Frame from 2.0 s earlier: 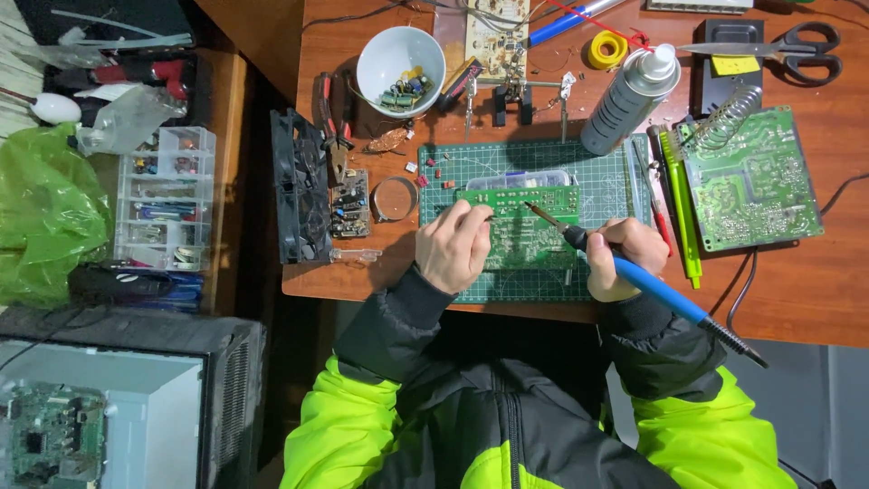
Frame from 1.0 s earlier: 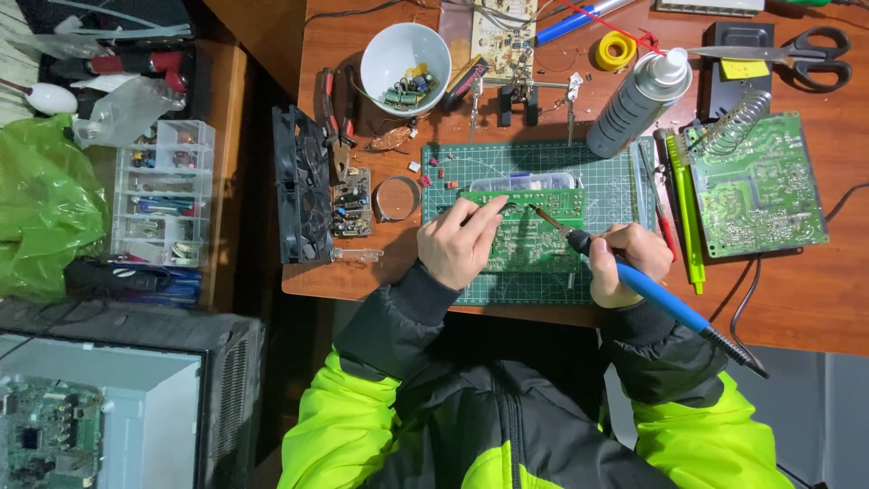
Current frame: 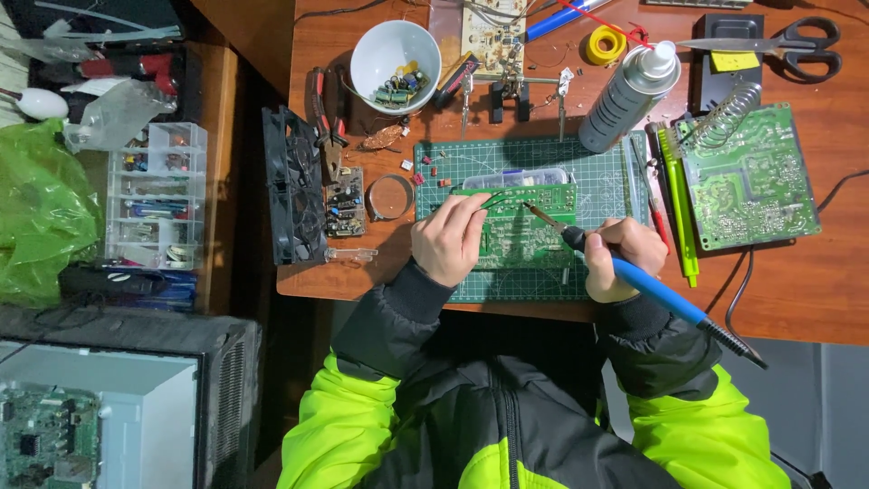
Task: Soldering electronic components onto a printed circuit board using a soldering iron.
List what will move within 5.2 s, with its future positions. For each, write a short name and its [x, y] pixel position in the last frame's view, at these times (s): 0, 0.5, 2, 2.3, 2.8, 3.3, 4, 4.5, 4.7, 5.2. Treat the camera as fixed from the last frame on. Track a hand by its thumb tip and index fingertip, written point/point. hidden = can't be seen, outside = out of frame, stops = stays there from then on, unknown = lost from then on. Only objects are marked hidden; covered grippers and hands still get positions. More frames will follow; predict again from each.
left hand: [482, 211]/[489, 200] [481, 212]/[489, 199] [480, 210]/[488, 197] [481, 211]/[488, 198] [478, 211]/[488, 197] [479, 209]/[487, 197] [468, 211]/[479, 196] stops

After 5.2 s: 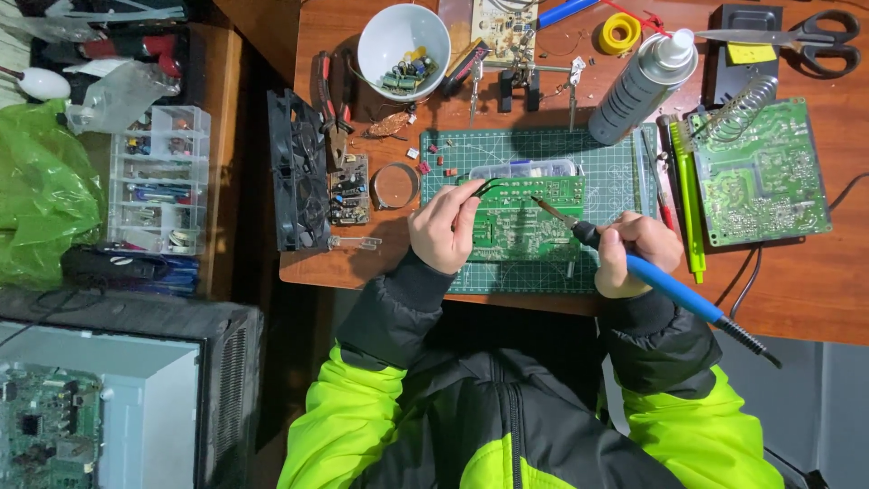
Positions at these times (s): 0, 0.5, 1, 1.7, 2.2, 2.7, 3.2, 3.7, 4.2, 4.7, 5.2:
right hand: [610, 222]/[615, 250] [613, 223]/[617, 249] [606, 219]/[609, 247] [603, 222]/[608, 248] [606, 219]/[611, 246] [607, 219]/[610, 244] [608, 222]/[611, 245] [604, 222]/[606, 245] stops

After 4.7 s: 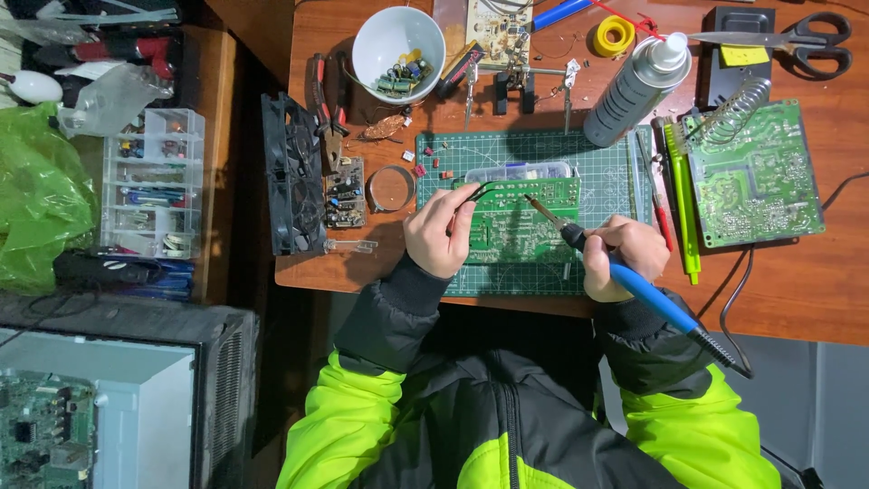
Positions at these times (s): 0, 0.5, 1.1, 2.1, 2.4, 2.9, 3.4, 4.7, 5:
blue-handled soldering iron: [631, 281] [633, 281] [640, 272] [629, 272] [630, 272] [630, 271] [628, 271] [648, 251] [643, 254]
right hand: [595, 228]/[595, 249] [596, 228]/[596, 251] [606, 220]/[604, 243] [592, 217]/[594, 240] [592, 219]/[596, 241] [594, 220]/[596, 239] [592, 216]/[594, 239] [611, 199]/[606, 226] [606, 201]/[599, 225]

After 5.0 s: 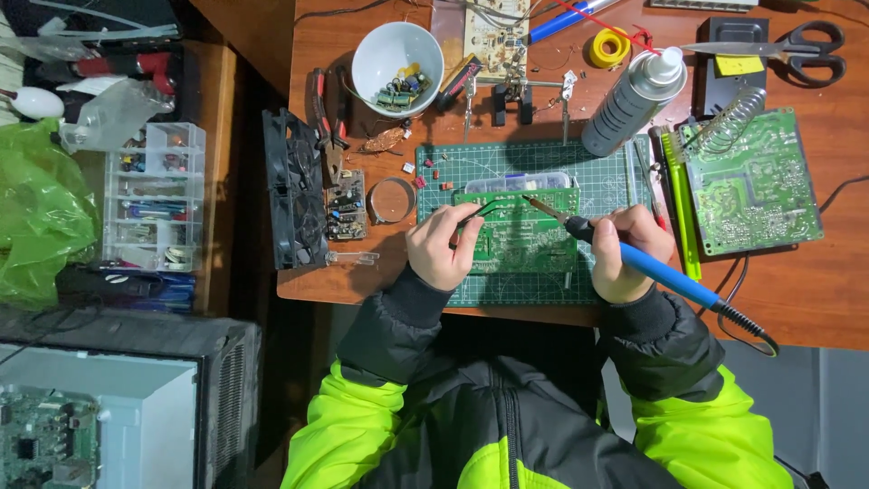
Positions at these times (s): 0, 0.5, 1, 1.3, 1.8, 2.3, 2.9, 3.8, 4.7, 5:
blue-handled soldering iron: [644, 264] [639, 266] [641, 268] [639, 269] [638, 273] [635, 276] [647, 284] stops
left hand: [480, 219]/[478, 213] [479, 218]/[478, 211] [478, 218]/[477, 211] [478, 218]/[477, 211] [478, 219]/[477, 212] [478, 220]/[478, 212] [471, 231]/[478, 222] [475, 233]/[474, 234] [479, 239]/[482, 229] [479, 238]/[483, 227]
right hand: [606, 211]/[600, 234] [603, 216]/[602, 241] [603, 218]/[601, 245] [601, 218]/[601, 244] [601, 221]/[600, 247] [597, 224]/[598, 247] [619, 239]/[614, 250] [614, 241]/[612, 256] stops

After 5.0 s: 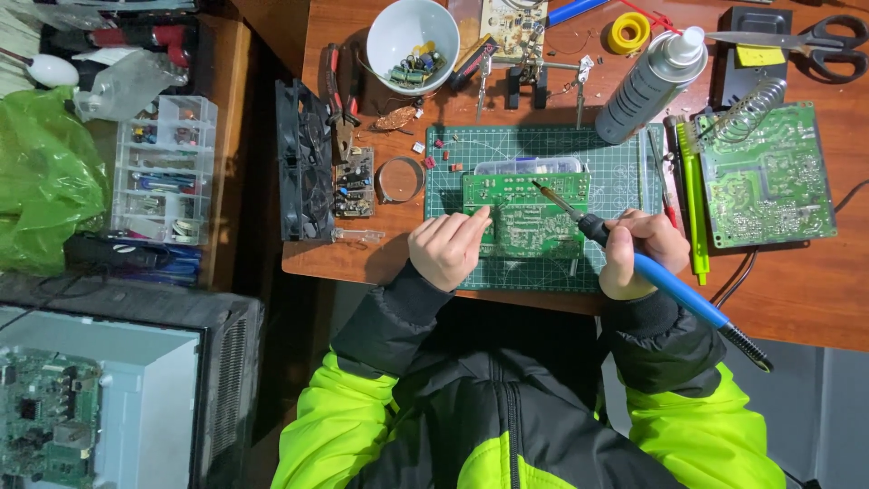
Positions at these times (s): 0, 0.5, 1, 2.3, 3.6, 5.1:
blue-handled soldering iron: [649, 270] [651, 268] [664, 276] [667, 260] stops
black curved tweezers: hidden [472, 199] [475, 209] [517, 189] stops
left hand: [488, 219]/[492, 208] [469, 208]/[467, 202] [477, 215]/[479, 208] [508, 190]/[507, 199] [511, 194]/[518, 189] [509, 196]/[519, 188]
right hand: [621, 224]/[617, 241] [622, 222]/[617, 238] [652, 236]/[639, 241] [602, 244]/[629, 223] [620, 212]/[622, 236] [640, 218]/[646, 241]

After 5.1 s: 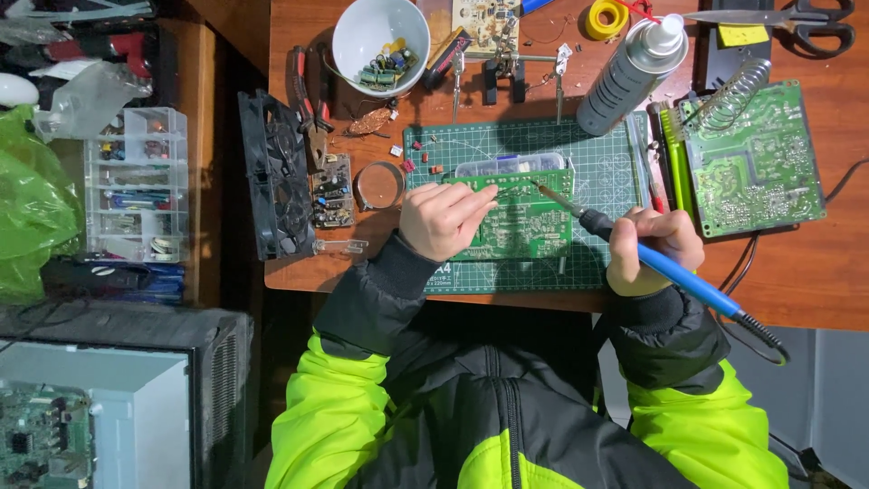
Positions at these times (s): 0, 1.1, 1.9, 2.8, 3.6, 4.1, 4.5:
blue-handled soldering iron: [654, 261] [646, 267] [647, 266] [648, 265] [639, 273] stops
right hand: [627, 215]/[633, 238] [611, 219]/[620, 246] [617, 216]/[624, 241] [616, 217]/[624, 243] [603, 222]/[610, 246] stops

